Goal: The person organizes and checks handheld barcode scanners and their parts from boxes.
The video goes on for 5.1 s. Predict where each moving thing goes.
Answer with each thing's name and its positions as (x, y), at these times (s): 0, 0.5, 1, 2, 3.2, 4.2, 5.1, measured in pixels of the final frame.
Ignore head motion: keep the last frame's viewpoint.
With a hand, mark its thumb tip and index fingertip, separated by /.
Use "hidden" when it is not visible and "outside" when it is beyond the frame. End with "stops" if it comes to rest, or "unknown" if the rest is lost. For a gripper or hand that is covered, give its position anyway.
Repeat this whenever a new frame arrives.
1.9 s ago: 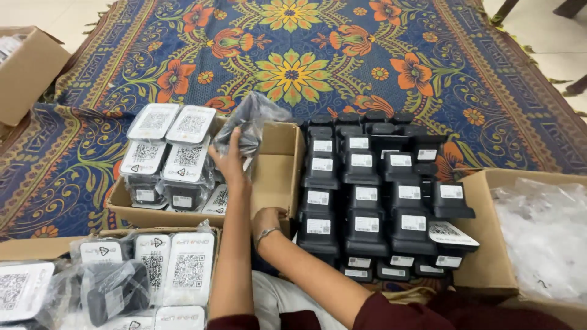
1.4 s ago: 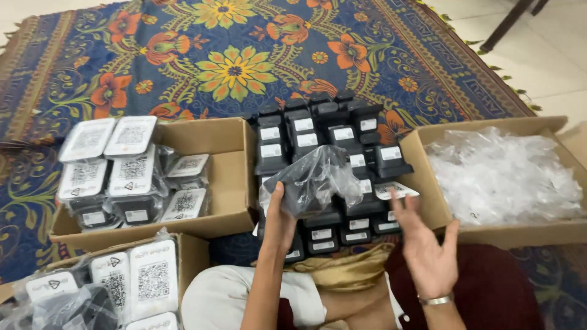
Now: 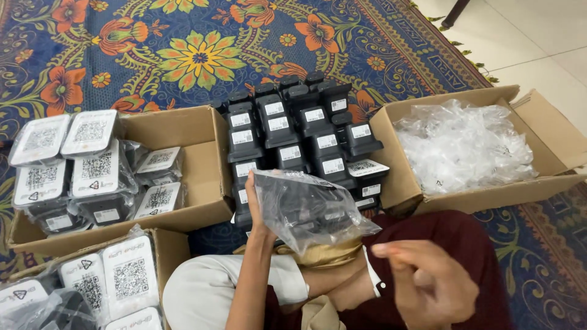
black scanner with white QR-code face: (292, 198) (307, 212) (339, 217) (327, 195) (359, 94) (340, 104) (336, 103)
clear plastic bag: (310, 207) (309, 219) (330, 211) (298, 264) (304, 220) stops
left hand: (249, 171)/(279, 172) (277, 176)/(285, 184) (285, 182)/(296, 185) (323, 207)/(313, 177) (297, 175)/(276, 148) (298, 179)/(286, 155) (302, 185)/(291, 161)
right hand: (393, 248)/(399, 245) (340, 235)/(335, 212) (355, 238)/(365, 212) (352, 203)/(358, 177) (352, 96)/(383, 71) (330, 116)/(353, 90) (330, 117)/(352, 79)

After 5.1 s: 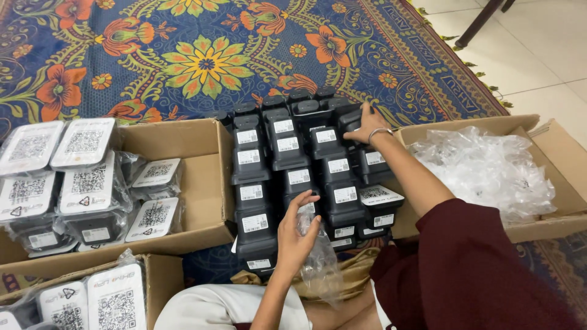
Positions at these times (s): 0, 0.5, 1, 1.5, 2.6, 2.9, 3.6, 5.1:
clear plastic bag: (318, 257) (319, 258) (321, 257) (320, 258) (418, 222) (468, 198) (476, 191) hidden
bagged scanner with white QR-code face: (88, 190) (88, 190) (88, 190) (88, 190) (88, 190) (88, 190) (88, 190) (91, 172)
left hand: (319, 219)/(309, 191) (317, 219)/(309, 192) (315, 220)/(307, 192) (313, 218)/(306, 191) (426, 249)/(417, 217) (459, 202)/(462, 187) (433, 222)/(431, 210) (124, 178)/(72, 167)
right hand: (346, 138)/(371, 100) (373, 152)/(340, 120) (368, 134)/(345, 136) (364, 130)/(345, 128) (406, 203)/(399, 195) (470, 198)/(482, 189) (466, 191)/(475, 181) (200, 242)/(182, 217)

